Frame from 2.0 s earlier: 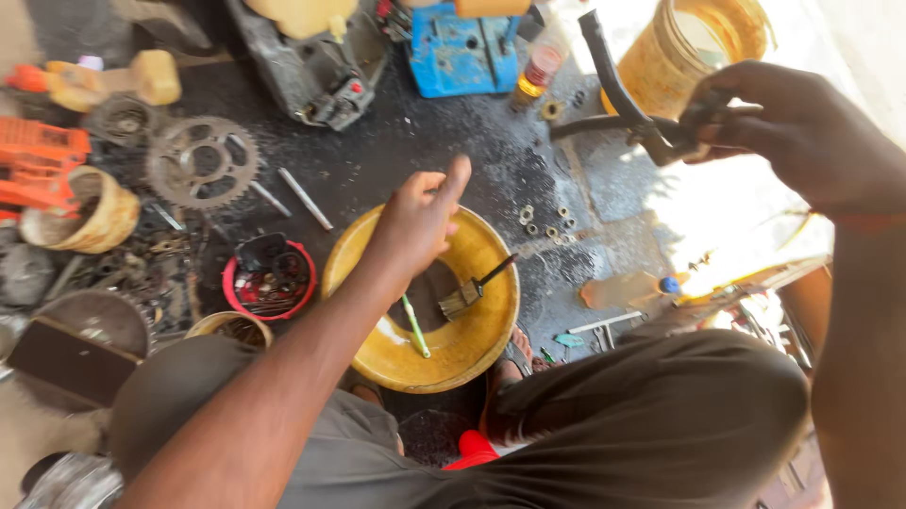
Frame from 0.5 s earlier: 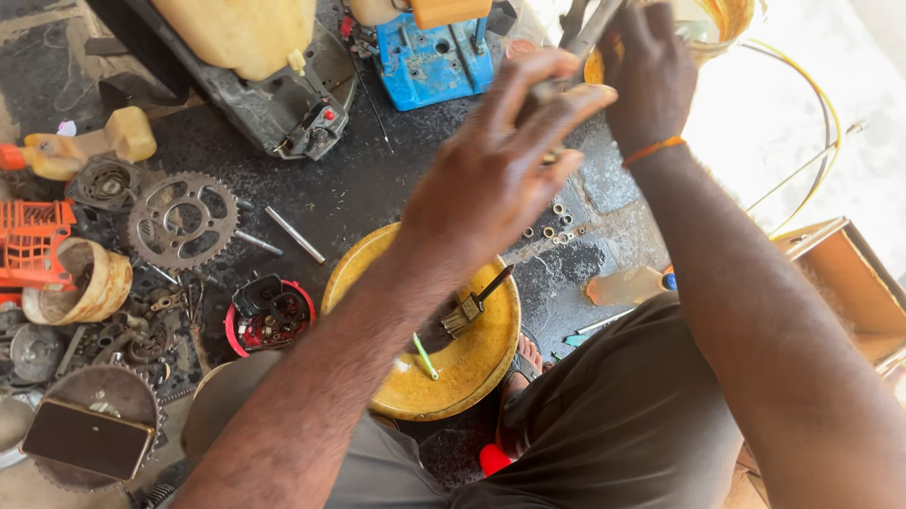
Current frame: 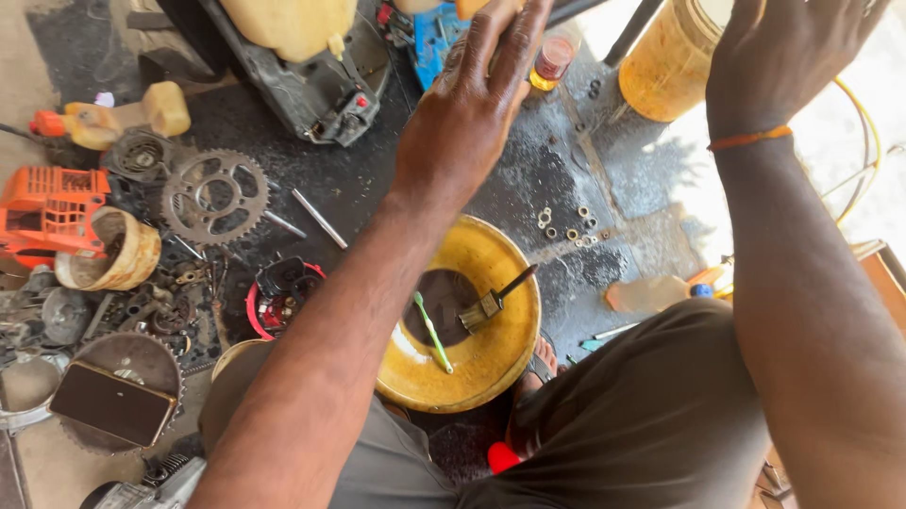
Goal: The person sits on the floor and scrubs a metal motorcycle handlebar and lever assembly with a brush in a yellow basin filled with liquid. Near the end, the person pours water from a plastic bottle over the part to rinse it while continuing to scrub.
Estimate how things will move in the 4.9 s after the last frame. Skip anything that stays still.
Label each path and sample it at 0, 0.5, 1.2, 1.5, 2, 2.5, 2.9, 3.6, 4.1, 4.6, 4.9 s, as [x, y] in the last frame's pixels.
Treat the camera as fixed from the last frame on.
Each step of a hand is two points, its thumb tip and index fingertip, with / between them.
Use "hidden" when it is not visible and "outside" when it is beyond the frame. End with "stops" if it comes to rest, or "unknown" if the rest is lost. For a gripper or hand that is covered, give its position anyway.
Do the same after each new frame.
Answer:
black metal handlebar lever assembly: [580, 6] [592, 4] [593, 38] [556, 69] [562, 69] [592, 50] [586, 77] [507, 176] [406, 303] [421, 297] [420, 287]
black-handled paintbrush: [494, 300] [494, 300] [494, 300] [494, 300] [494, 300] [494, 300] [494, 300] [494, 300] [495, 296] [491, 283] [472, 318]
left hand: [527, 90]/outside [514, 67]/[549, 8] [440, 87]/[479, 31] [432, 88]/[453, 33] [442, 84]/[467, 22] [441, 88]/[480, 19] [462, 101]/[495, 34] [451, 182]/[430, 163] [414, 274]/[416, 269] [399, 261]/[419, 261] [399, 252]/[425, 243]
right hand: [753, 9]/outside outside [701, 27]/[713, 11] [692, 40]/[707, 20] [686, 28]/[706, 34] [686, 46]/[708, 31] [672, 48]/[709, 48] [555, 202]/[547, 202] [471, 296]/[481, 314] [465, 291]/[480, 290] [454, 329]/[455, 315]

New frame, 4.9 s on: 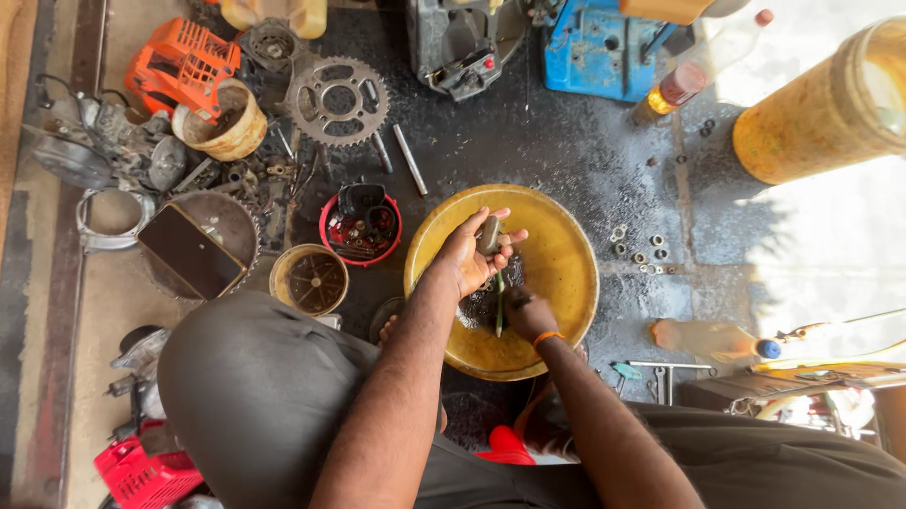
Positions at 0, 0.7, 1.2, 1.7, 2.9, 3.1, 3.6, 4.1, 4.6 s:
black metal handlebar lever assembly: [488, 247] [520, 246] [519, 243] [515, 254] [511, 249] [511, 250] [491, 263] [504, 256] [503, 258]
black-handled paintbrush: [520, 297] [537, 290] [531, 279] [533, 262] [531, 311] [544, 297] [553, 266] [576, 259] [599, 238]
left hand: [484, 208]/[507, 210] [523, 207]/[532, 210] [522, 207]/[533, 213] [525, 216]/[536, 227] [524, 212]/[535, 230] [523, 211]/[536, 231] [496, 214]/[500, 231] [511, 242]/[516, 220] [498, 215]/[515, 237]
right hand: [500, 300]/[504, 289] [526, 263]/[516, 246] [534, 267]/[519, 250] [537, 264]/[522, 246] [530, 275]/[517, 261] [533, 275]/[520, 254] [536, 254]/[537, 253] [556, 246]/[547, 249] [559, 238]/[554, 221]

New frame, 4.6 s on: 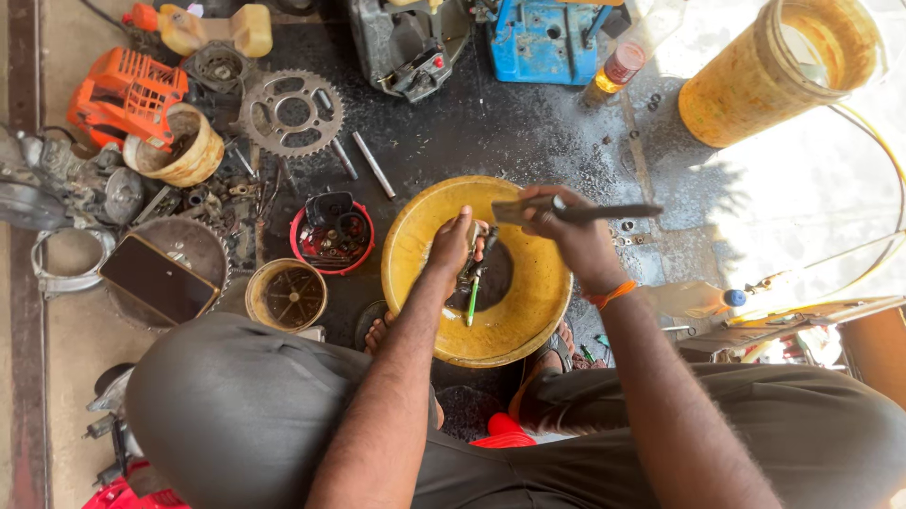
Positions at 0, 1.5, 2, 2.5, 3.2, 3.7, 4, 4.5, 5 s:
black metal handlebar lever assembly: [477, 249] [467, 270] [470, 268] [469, 272] [470, 272] [483, 256] stops
black-handled paintbrush: [563, 211] [508, 251] [497, 260] [497, 275] [503, 278] [545, 230] [530, 238] [525, 240] [544, 225]
left hand: [467, 207]/[486, 227] [450, 196]/[481, 232] [443, 188]/[478, 223] [451, 186]/[481, 229] [450, 186]/[477, 204] [473, 203]/[481, 244] [473, 207]/[475, 248] [470, 207]/[474, 246] [470, 204]/[479, 238]
right hand: [527, 219]/[520, 203] [495, 252]/[483, 239] [495, 256]/[483, 242] [483, 261]/[470, 249] [494, 259]/[485, 246] [509, 234]/[506, 223] [508, 239]/[505, 230] [507, 242]/[503, 234] [511, 234]/[509, 225]

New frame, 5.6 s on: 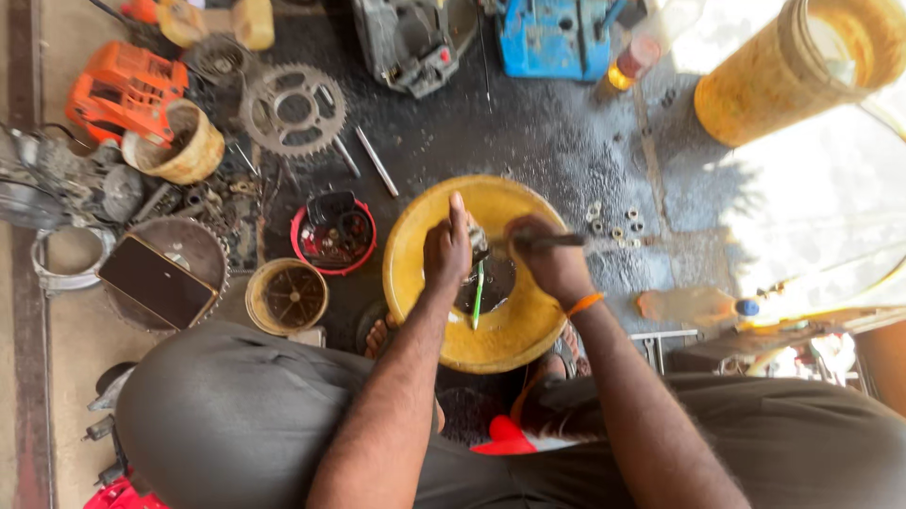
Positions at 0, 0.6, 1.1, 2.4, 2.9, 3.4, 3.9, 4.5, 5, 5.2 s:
black metal handlebar lever assembly: [477, 249] [470, 240] [466, 242] [464, 241] [464, 255] [469, 255] [469, 253] [471, 250] [460, 256] [460, 264]
black-handled paintbrush: [545, 242] [515, 251] [531, 267] [505, 249] [510, 250] [509, 245] [498, 282] [486, 293] [487, 290] [497, 265]
left hand: [458, 201]/[472, 237] [442, 190]/[470, 230] [453, 186]/[470, 212] [442, 197]/[453, 204] [453, 198]/[455, 209] [460, 204]/[464, 214] [473, 204]/[475, 217] [468, 201]/[474, 226] [473, 201]/[462, 216] [470, 207]/[463, 216]
right hand: [508, 241]/[505, 230] [504, 249]/[500, 240] [516, 257]/[524, 250] [484, 247]/[482, 235] [478, 249]/[481, 236] [487, 248]/[487, 238] [478, 271]/[471, 257] [485, 282]/[470, 272] [471, 278]/[469, 266] [474, 264]/[473, 253]

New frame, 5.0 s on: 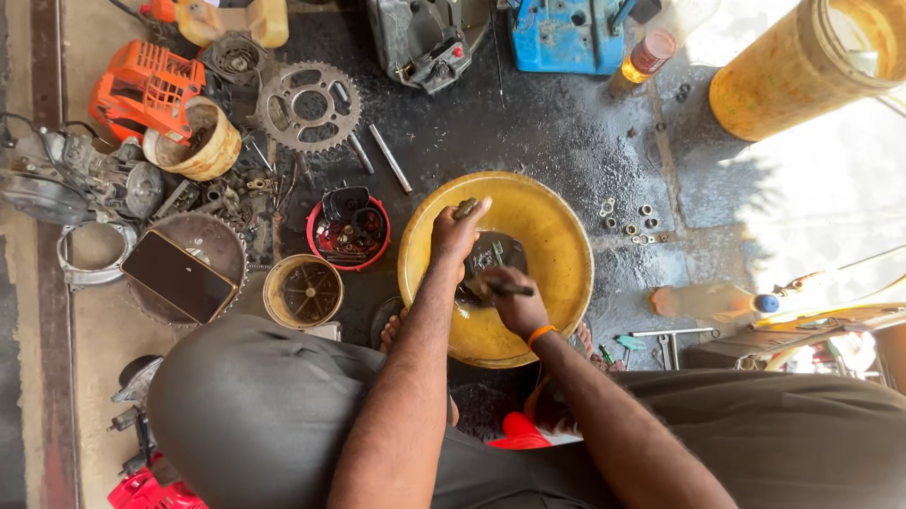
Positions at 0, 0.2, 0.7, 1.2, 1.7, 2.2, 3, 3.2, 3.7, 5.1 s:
black metal handlebar lever assembly: [471, 254] [471, 263] [471, 265] [476, 247] [467, 244] [487, 236] [482, 270] [487, 280] [504, 287] [511, 287]
black-handled paintbrush: [498, 288] [509, 264] [560, 238] [510, 286] [516, 284] [533, 290] [537, 268] [564, 225] [523, 240] [547, 227]
left hand: [484, 200]/[474, 215] [481, 206]/[474, 215] [472, 222]/[442, 210] [472, 196]/[460, 182] [476, 173]/[457, 176] [439, 156]/[456, 168] [437, 167]/[473, 189] [455, 176]/[486, 204] [480, 183]/[513, 208] [489, 192]/[514, 218]
right hand: [483, 277]/[481, 265] [485, 263]/[484, 251] [529, 232]/[532, 224] [495, 296]/[495, 292] [513, 281]/[516, 281] [508, 284]/[506, 276] [517, 259]/[513, 258] [525, 230]/[523, 217] [519, 236]/[501, 223] [525, 220]/[513, 216]

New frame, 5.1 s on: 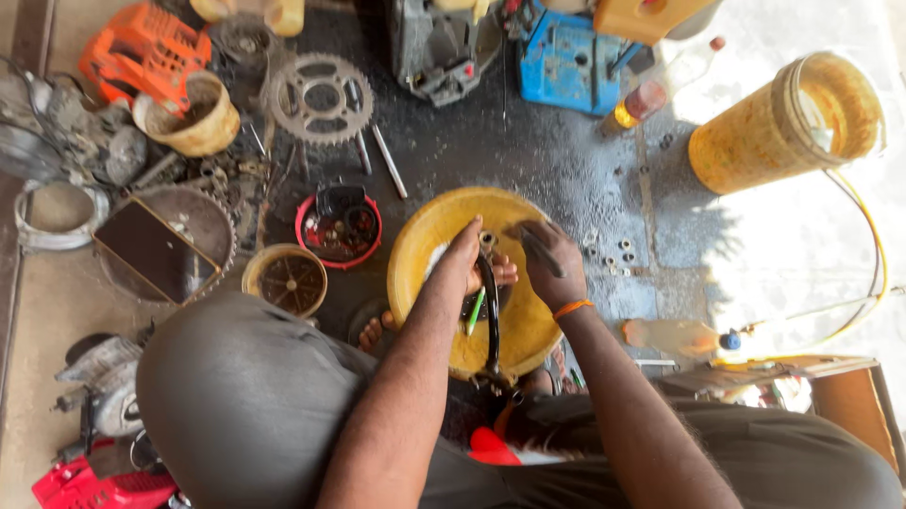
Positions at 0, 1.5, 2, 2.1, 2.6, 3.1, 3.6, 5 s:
black metal handlebar lever assembly: [493, 304] [444, 269] [434, 265] [432, 263] [432, 265] [437, 268] [441, 270] [475, 283]
black-handled paintbrush: [538, 249] [500, 288] [487, 288] [487, 273] [480, 264] [480, 249] [489, 272] [500, 304]
left hand: [482, 208]/[502, 237] [437, 194]/[439, 218] [405, 196]/[411, 212] [405, 198]/[410, 213] [406, 203]/[416, 218] [412, 204]/[426, 221] [439, 207]/[444, 223] [487, 260]/[492, 273]
right hand: [518, 240]/[506, 235] [486, 286]/[487, 282] [457, 277]/[456, 271] [451, 266]/[448, 263] [451, 261]/[451, 254] [451, 252]/[449, 248] [464, 268]/[463, 263] [482, 293]/[486, 291]

